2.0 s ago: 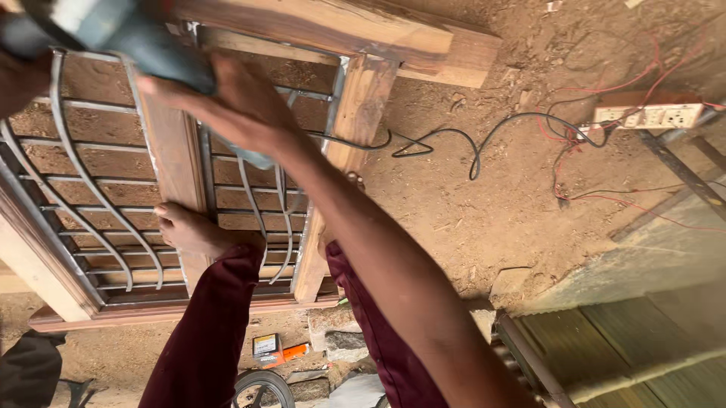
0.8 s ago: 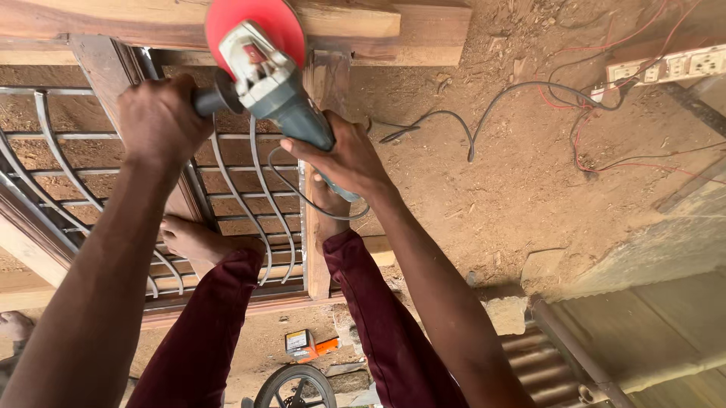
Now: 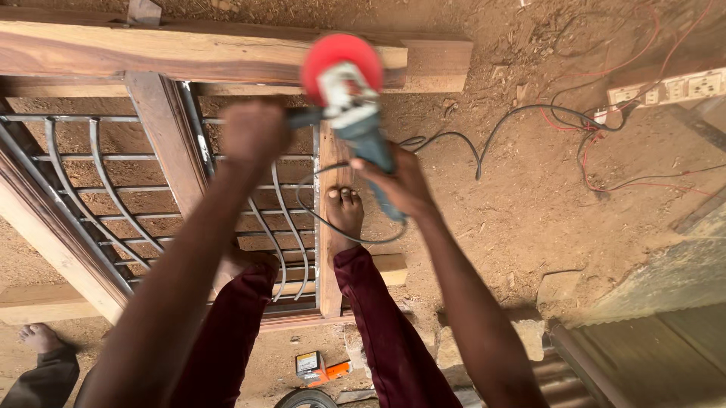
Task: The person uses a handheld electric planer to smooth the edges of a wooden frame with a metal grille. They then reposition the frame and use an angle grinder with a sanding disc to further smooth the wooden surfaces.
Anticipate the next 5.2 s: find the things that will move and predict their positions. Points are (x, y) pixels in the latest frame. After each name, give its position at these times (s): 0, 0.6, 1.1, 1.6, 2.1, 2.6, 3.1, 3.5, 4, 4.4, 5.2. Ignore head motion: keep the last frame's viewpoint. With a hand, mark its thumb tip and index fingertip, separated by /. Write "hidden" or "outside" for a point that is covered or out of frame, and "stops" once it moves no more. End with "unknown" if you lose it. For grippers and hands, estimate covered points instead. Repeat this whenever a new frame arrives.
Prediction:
angle grinder with red sanding disc: (355, 113) (332, 107) (454, 126) (351, 125) (445, 137) (695, 250) (568, 204) (360, 327) (346, 320) (346, 305) (342, 297)
left hand: (279, 119)/(268, 123) (258, 114)/(247, 122) (381, 112)/(370, 107) (287, 122)/(279, 123) (375, 126)/(365, 124) (511, 382)/(498, 339) outside outside (374, 333)/(369, 329) (367, 311)/(364, 308) (361, 306)/(364, 306)
right hand: (354, 164)/(361, 159) (341, 157)/(349, 153) (444, 166)/(444, 162) (361, 176)/(374, 164) (436, 182)/(438, 179) (605, 348)/(599, 313) (587, 326)/(600, 266) (409, 370)/(402, 332) (367, 342)/(357, 316) (365, 325)/(357, 300) (362, 320)/(359, 292)

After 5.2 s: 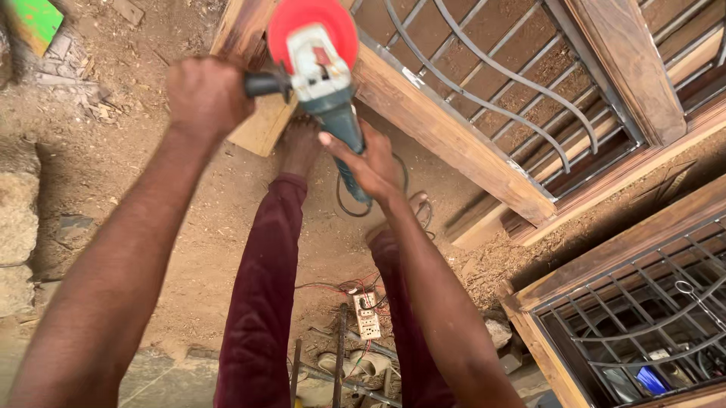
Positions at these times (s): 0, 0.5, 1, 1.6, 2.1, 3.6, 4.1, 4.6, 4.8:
angle grinder with red sanding disc: (323, 85) (435, 179) (317, 87) (476, 205) (312, 89) (366, 119) (527, 237) (406, 169) (391, 147)
left hand: (237, 78)/(228, 79) (369, 161)/(371, 160) (235, 90)/(230, 79) (424, 190)/(423, 184) (230, 80)/(225, 75) (309, 116)/(303, 108) (480, 205)/(479, 208) (351, 159)/(349, 154) (340, 141)/(335, 134)
right hand: (323, 144)/(338, 130) (423, 210)/(422, 205) (323, 146)/(341, 141) (463, 232)/(458, 234) (320, 149)/(336, 144) (395, 187)/(384, 174) (520, 260)/(505, 258) (423, 219)/(418, 209) (415, 207)/(413, 193)

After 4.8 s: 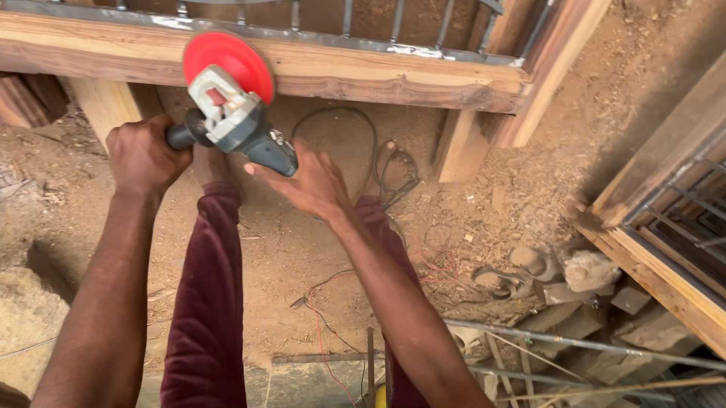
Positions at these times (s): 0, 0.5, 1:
angle grinder with red sanding disc: (236, 118) (516, 158) (313, 137)
left hand: (191, 136)/(184, 132) (441, 139)/(440, 142) (260, 153)/(252, 141)
right hand: (259, 175)/(293, 157) (503, 194)/(499, 197) (341, 188)/(350, 180)

